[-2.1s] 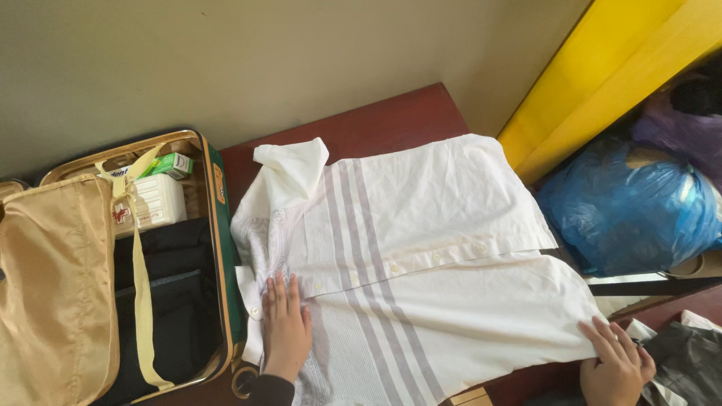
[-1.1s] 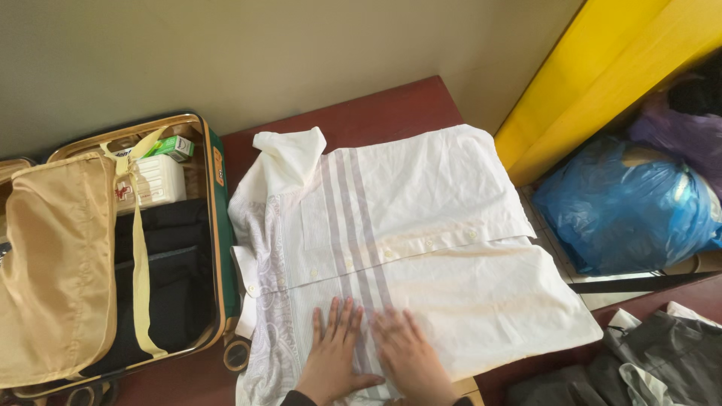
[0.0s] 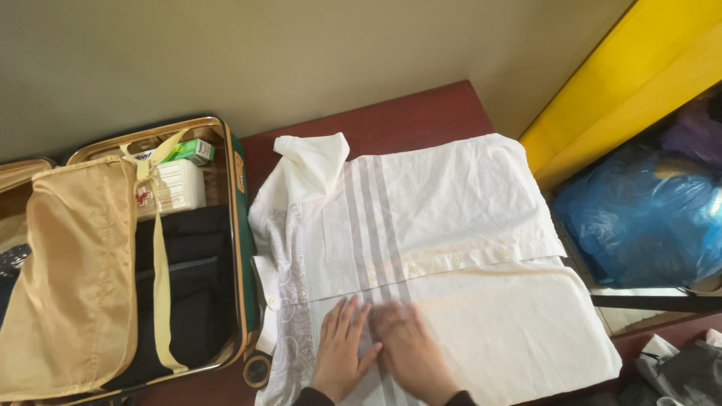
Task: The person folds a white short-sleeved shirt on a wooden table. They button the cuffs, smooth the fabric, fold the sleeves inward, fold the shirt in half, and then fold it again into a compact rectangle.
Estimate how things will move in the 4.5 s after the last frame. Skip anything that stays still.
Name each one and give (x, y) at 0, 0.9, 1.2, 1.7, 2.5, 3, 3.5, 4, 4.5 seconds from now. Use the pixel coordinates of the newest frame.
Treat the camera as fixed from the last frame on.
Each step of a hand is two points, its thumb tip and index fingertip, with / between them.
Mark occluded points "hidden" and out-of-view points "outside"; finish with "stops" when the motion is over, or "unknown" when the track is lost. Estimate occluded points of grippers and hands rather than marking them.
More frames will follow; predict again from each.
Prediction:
left hand: (379, 346)/(363, 303) (380, 339)/(358, 295) (382, 338)/(361, 296) (381, 338)/(359, 296) (378, 334)/(356, 295) (364, 330)/(346, 294) (402, 341)/(390, 306) (388, 337)/(370, 303) (340, 342)/(328, 306)
right hand: (389, 349)/(384, 324) (576, 253)/(572, 229) (571, 261)/(564, 231) (559, 263)/(547, 234) (531, 251)/(537, 226) (558, 264)/(561, 269) (413, 336)/(412, 303) (565, 298)/(573, 275) (578, 323)/(598, 298)

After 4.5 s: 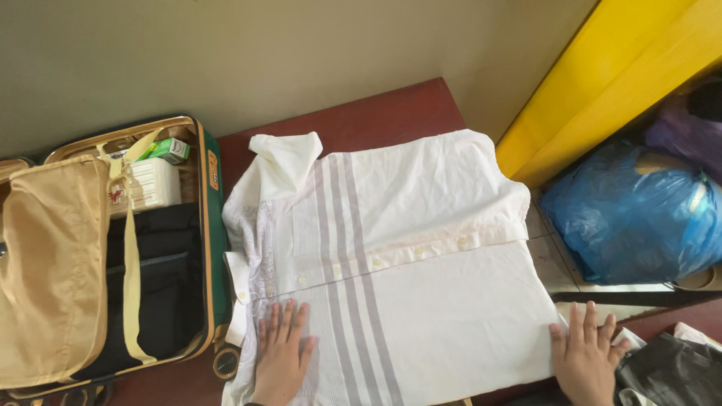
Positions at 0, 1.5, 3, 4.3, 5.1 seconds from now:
white short-sleeved shirt with grey stripes: (384, 262) (393, 275) stops
left hand: (314, 337)/(303, 302) outside/(331, 344) (328, 332)/(320, 299) (326, 332)/(315, 298) (300, 383)/(297, 352)
right hand: (548, 323)/(570, 299) (499, 349)/(520, 316) (350, 356)/(348, 322) (428, 334)/(438, 300) (577, 335)/(584, 330)

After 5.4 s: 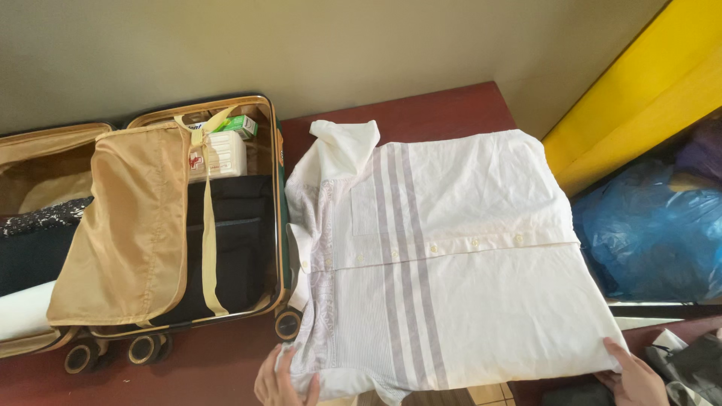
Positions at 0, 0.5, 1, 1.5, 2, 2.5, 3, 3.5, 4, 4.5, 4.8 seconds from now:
white short-sleeved shirt with grey stripes: (438, 255) (448, 254) (437, 258) (444, 254) (436, 254) (437, 254) (440, 264) (440, 261) (440, 241) (440, 227) (439, 226)
left hand: (315, 371)/(290, 352) (331, 385)/(301, 356) (393, 344)/(395, 312) (379, 316)/(370, 284) (380, 303)/(375, 274) (376, 306)/(372, 274) (370, 321)/(358, 288) (397, 259)/(395, 231) (395, 227)/(389, 202) (389, 207)/(379, 183) (387, 208)/(379, 185)
right hand: (608, 338)/(599, 341) (672, 321)/(689, 311) (411, 336)/(409, 314) (470, 298)/(489, 265) (537, 267)/(564, 241) (492, 280)/(511, 249) (551, 290)/(577, 266) (403, 274)/(407, 242) (413, 240)/(423, 209) (452, 190)/(467, 163) (469, 177)/(478, 150)

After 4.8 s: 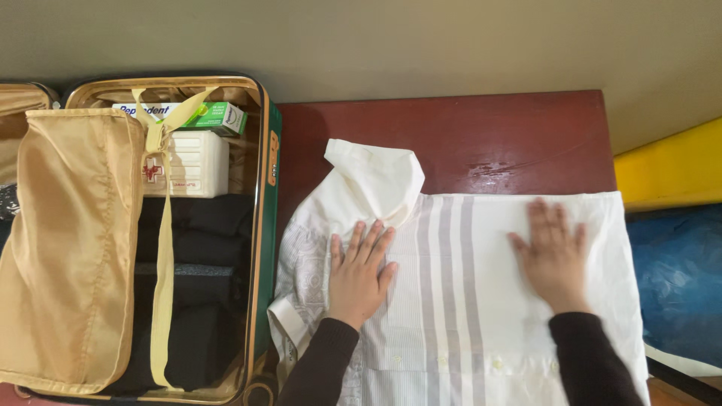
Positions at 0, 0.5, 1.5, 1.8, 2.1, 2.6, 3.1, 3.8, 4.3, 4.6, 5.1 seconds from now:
white short-sleeved shirt with grey stripes: (456, 302) (458, 303) (458, 314) (455, 310) (458, 306) (458, 303) (452, 307) (456, 326) (450, 329) (450, 325) (453, 317)
left hand: (394, 263)/(388, 229) (393, 264)/(387, 229) (404, 297)/(397, 259) (381, 284)/(381, 252) (379, 271)/(367, 237) (366, 256)/(366, 226) (370, 283)/(371, 250) (378, 329)/(371, 292) (376, 331)/(367, 294) (375, 333)/(367, 294) (378, 289)/(364, 250)
right hand: (512, 236)/(534, 201) (468, 265)/(489, 224) (490, 285)/(512, 252) (504, 289)/(525, 251) (553, 258)/(587, 231) (539, 246)/(575, 214) (487, 292)/(510, 254) (530, 333)/(566, 296) (428, 325)/(444, 283) (570, 299)/(607, 271) (444, 282)/(467, 240)

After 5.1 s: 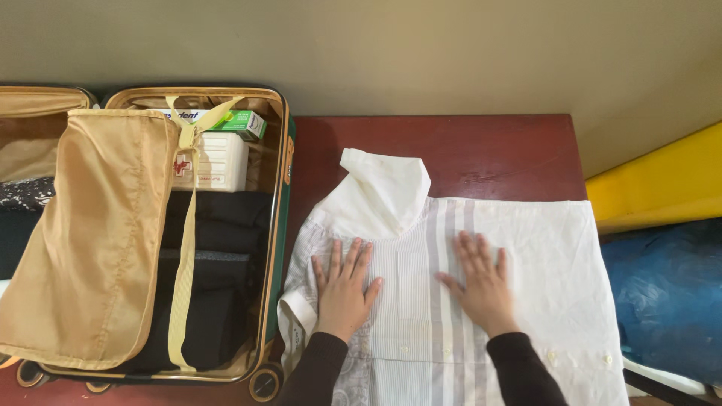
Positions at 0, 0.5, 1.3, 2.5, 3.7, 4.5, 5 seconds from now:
white short-sleeved shirt with grey stripes: (449, 304) (448, 295) (448, 309) (449, 334) (448, 334) (445, 336) (452, 347)
left hand: (379, 279)/(367, 243) (383, 276)/(366, 241) (367, 280)/(331, 244) (398, 378)/(387, 336) outside/(368, 372) outside/(354, 378) outside/(355, 385)
right hand: (440, 275)/(460, 236) (431, 254)/(452, 220) (554, 290)/(582, 266) (429, 402)/(442, 363) outside/(451, 371) outside/(450, 387) outside/(439, 395)

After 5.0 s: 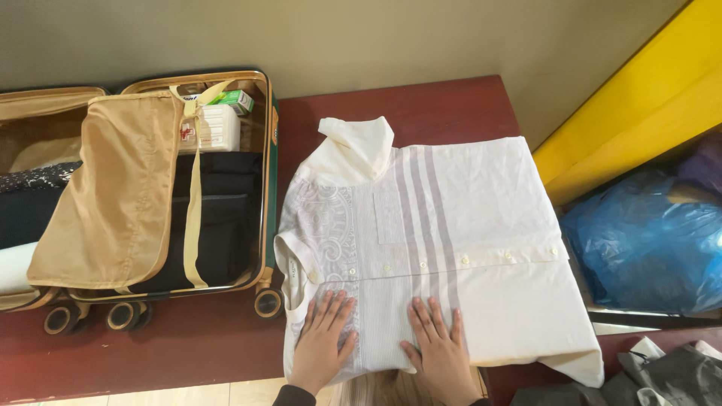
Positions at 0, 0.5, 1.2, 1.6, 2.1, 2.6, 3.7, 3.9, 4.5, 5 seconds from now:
white short-sleeved shirt with grey stripes: (429, 257) (430, 256) (439, 242) (438, 246) (436, 239) (436, 231) (438, 256) (439, 255) (436, 255) (441, 246)
left hand: (354, 333)/(350, 299) (320, 337)/(315, 317) (337, 318)/(331, 291) (339, 393)/(356, 356) (338, 360)/(350, 351) (323, 268)/(324, 273) (317, 235)/(320, 217) (330, 250)/(351, 233) (341, 221)/(356, 225) (347, 218)/(353, 213)
right hand: (411, 336)/(424, 301) (518, 309)/(540, 284) (505, 284)/(519, 256) (472, 295)/(479, 267) (441, 311)/(437, 287) (467, 325)/(451, 293) (592, 243)/(583, 235) (584, 244)/(578, 239) (594, 244)/(595, 246) (602, 243)/(603, 241)

